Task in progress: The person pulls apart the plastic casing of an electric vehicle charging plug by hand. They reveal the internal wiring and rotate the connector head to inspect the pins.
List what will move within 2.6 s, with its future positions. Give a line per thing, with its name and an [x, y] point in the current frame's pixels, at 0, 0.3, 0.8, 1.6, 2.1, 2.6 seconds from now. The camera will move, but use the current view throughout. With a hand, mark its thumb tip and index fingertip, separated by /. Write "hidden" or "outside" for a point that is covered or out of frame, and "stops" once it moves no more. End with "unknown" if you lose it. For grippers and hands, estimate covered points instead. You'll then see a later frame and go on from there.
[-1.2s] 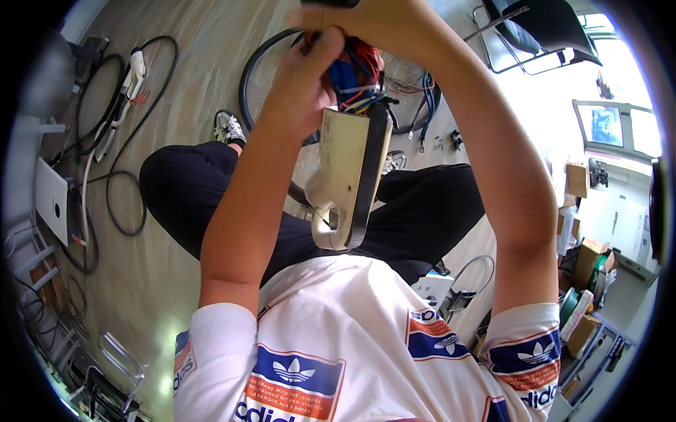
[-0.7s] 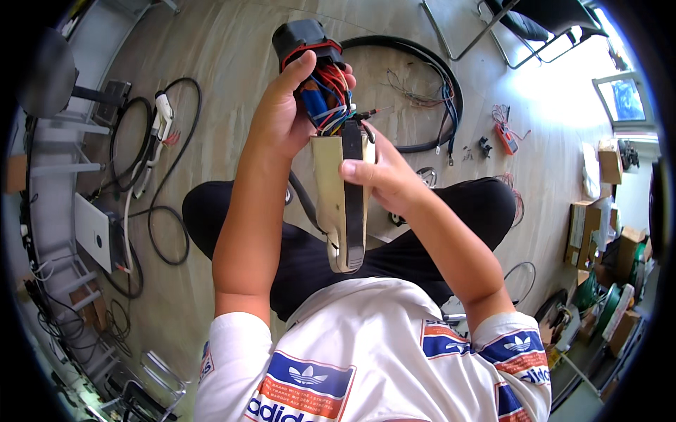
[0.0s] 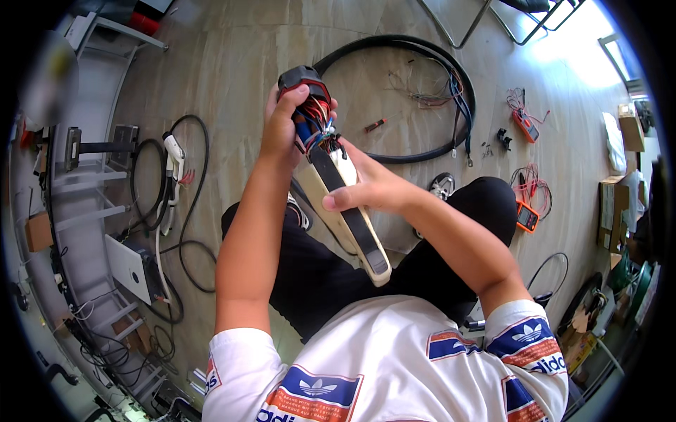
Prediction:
white and black EV charging plug with exposed wires: [332, 174] [340, 168] [348, 177] [410, 180] [405, 173] [391, 168]
left hand: [301, 88]/[317, 89] [317, 90]/[287, 57] [323, 129]/[341, 108] [388, 128]/[407, 116] [386, 123]/[404, 109] [378, 125]/[395, 111]
right hand: [329, 204]/[320, 150] [342, 197]/[331, 150] [367, 206]/[340, 176] [379, 167]/[377, 162] [379, 161]/[387, 162] [378, 155]/[385, 168]

